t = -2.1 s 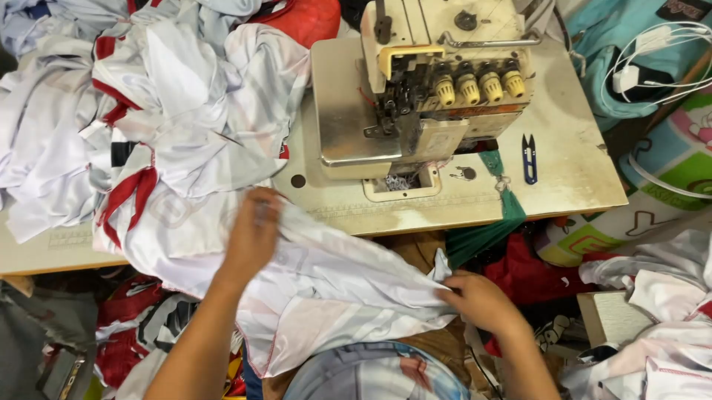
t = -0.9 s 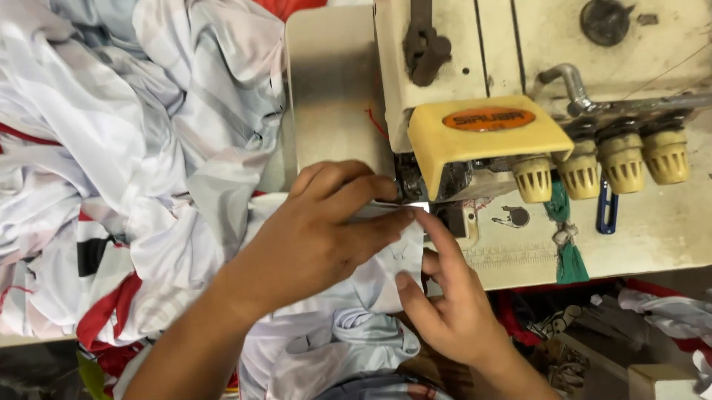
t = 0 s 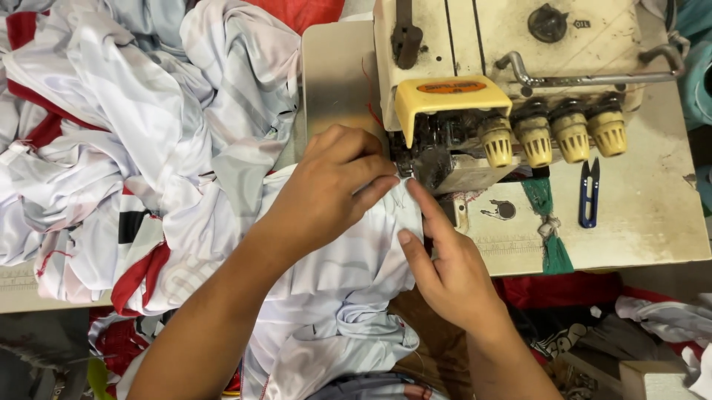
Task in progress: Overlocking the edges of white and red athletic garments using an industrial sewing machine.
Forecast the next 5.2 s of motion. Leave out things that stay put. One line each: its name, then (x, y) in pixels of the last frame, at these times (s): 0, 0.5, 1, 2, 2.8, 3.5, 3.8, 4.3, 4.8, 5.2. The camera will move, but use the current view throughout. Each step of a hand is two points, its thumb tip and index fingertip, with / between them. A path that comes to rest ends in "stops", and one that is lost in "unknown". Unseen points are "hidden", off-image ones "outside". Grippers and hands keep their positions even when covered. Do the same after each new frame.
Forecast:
white jersey with red trim: (311, 278) (306, 270) (302, 251) (316, 257) (322, 239) (333, 237) (331, 241) (321, 233) (323, 231) (312, 230)
left hand: (396, 184)/(394, 173) (388, 182)/(389, 174) (364, 125)/(367, 116) (371, 186)/(381, 155) (359, 146)/(362, 100) (373, 97)/(363, 52) (372, 99)/(359, 42) (328, 84)/(323, 43) (322, 90)/(317, 74) (309, 74)/(306, 74)
right hand: (405, 237)/(413, 183) (410, 273)/(394, 263) (406, 263)/(391, 257) (405, 263)/(395, 264) (394, 254)/(391, 267) (397, 252)/(395, 263) (397, 253)/(394, 265) (413, 248)/(406, 249) (421, 240)/(423, 247) (415, 245)/(411, 248)

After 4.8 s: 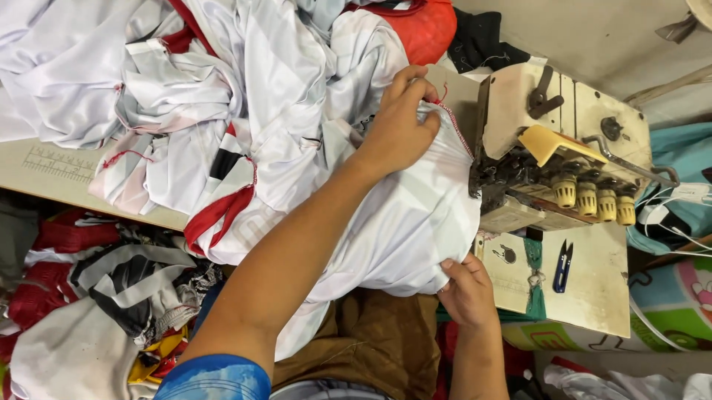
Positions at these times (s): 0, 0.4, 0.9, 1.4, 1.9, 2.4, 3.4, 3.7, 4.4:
white jersey with red trim: (373, 228) (378, 223) (371, 231) (372, 182) (362, 168) (369, 174) (375, 179) (375, 179) (389, 192)
left hand: (433, 118)/(434, 105) (444, 103)/(439, 102) (298, 224)/(320, 178) (459, 225)/(474, 213) (455, 207)/(466, 195) (453, 195)/(464, 184) (445, 188)/(456, 178) (445, 189)/(456, 178) (470, 205)/(483, 200)
right hand: (445, 262)/(447, 268) (443, 264)/(439, 265) (435, 265)/(421, 257) (430, 269)/(420, 263) (440, 270)/(426, 274) (449, 260)/(438, 268) (554, 206)/(554, 214) (553, 207)/(549, 218) (515, 232)/(518, 235)

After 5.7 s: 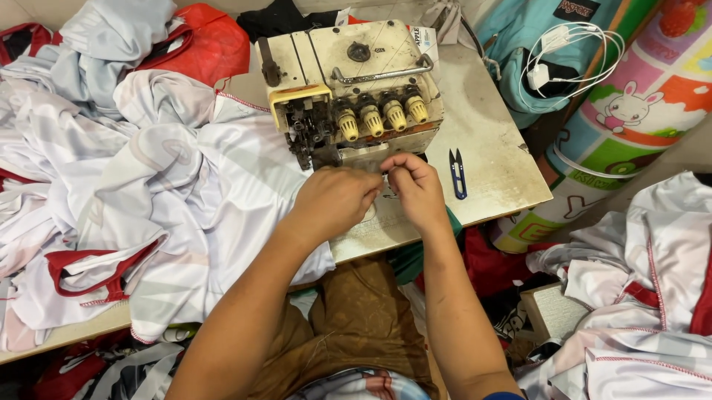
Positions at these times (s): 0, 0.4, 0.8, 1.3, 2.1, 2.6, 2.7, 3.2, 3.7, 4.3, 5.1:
blue thread snips: (457, 174) (457, 174) (457, 174) (463, 168) (406, 153) (404, 151) (404, 151) (420, 151) (444, 172) (442, 185) (442, 185)
left hand: (372, 193)/(372, 196) (372, 195)/(380, 189) (389, 147)/(392, 150) (384, 150)/(393, 145) (381, 145)/(390, 141) (382, 145)/(389, 140) (382, 146)/(390, 141) (384, 150)/(391, 143) (295, 202)/(309, 188) (283, 168)/(283, 146) (281, 168)/(280, 141)
right hand: (396, 172)/(380, 169) (394, 178)/(379, 172) (393, 183)/(380, 182) (455, 170)/(468, 154) (397, 151)/(401, 151) (394, 147)/(399, 149) (395, 147)/(398, 150) (411, 145)/(412, 146) (438, 171)/(440, 156) (305, 227)/(306, 217) (320, 248)/(318, 250)

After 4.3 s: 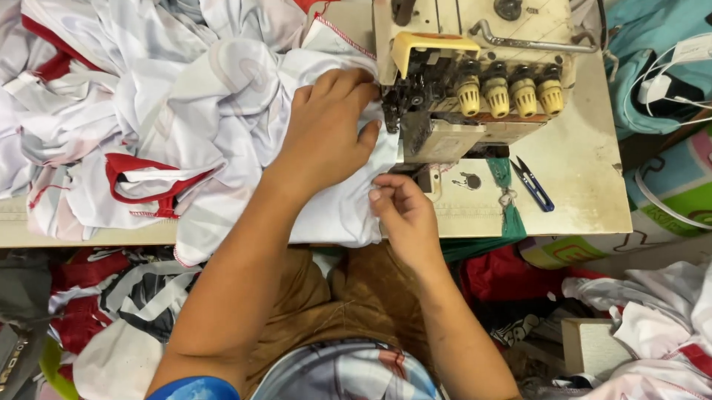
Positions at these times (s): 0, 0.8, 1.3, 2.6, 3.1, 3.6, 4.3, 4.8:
white jersey with red trim: (250, 150) (251, 149) (251, 146) (251, 136) (239, 142) (293, 140) (305, 136) (294, 135)
left hand: (373, 125)/(377, 98) (372, 124)/(376, 92) (372, 111)/(369, 83) (365, 67)/(357, 33) (359, 33)/(359, 9) outside outside unknown
right hand: (375, 194)/(375, 183) (382, 220)/(377, 220) (387, 216)/(390, 215) (390, 213)/(398, 216) (386, 213)/(395, 215) (386, 210)/(397, 214) (389, 207)/(399, 208) (395, 202)/(395, 205)

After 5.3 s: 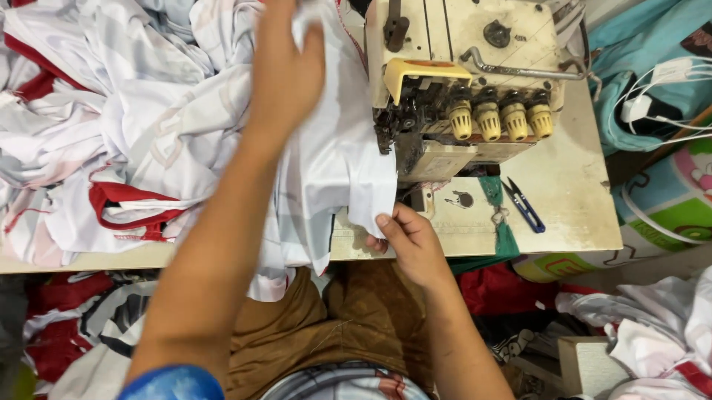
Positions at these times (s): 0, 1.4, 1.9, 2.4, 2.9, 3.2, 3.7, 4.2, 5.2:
white jersey with red trim: (278, 156) (238, 144) (226, 142) (230, 135) (233, 134) (259, 153) (188, 167) (183, 171) (234, 252)
blue thread snips: (524, 206) (524, 206) (524, 206) (524, 206) (524, 202) (524, 200) (459, 190) (362, 158) (537, 219)
right hand: (380, 219)/(371, 225) (390, 188)/(392, 182) (387, 182)/(386, 173) (391, 180)/(391, 165) (465, 194)/(463, 183) (515, 206)/(531, 190) (471, 198)/(471, 183) (364, 166)/(365, 146) (359, 285)/(344, 261)

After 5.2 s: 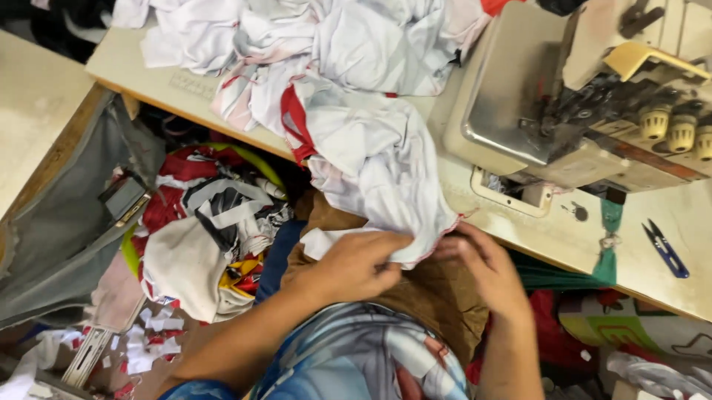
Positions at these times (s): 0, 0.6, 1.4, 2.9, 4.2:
white jersey with red trim: (373, 172) (364, 156) (373, 154) stops
blue thread snips: (666, 249) (666, 249) (675, 237) (483, 211) (484, 200)
left hand: (396, 266)/(413, 242) (469, 218)/(468, 192) (465, 191)/(460, 203) (463, 178)/(466, 191) (443, 189)/(456, 173)
right hand: (464, 243)/(453, 220) (517, 247)/(514, 224) (672, 249)/(675, 246) (472, 206)/(468, 214) (463, 204)/(472, 200)

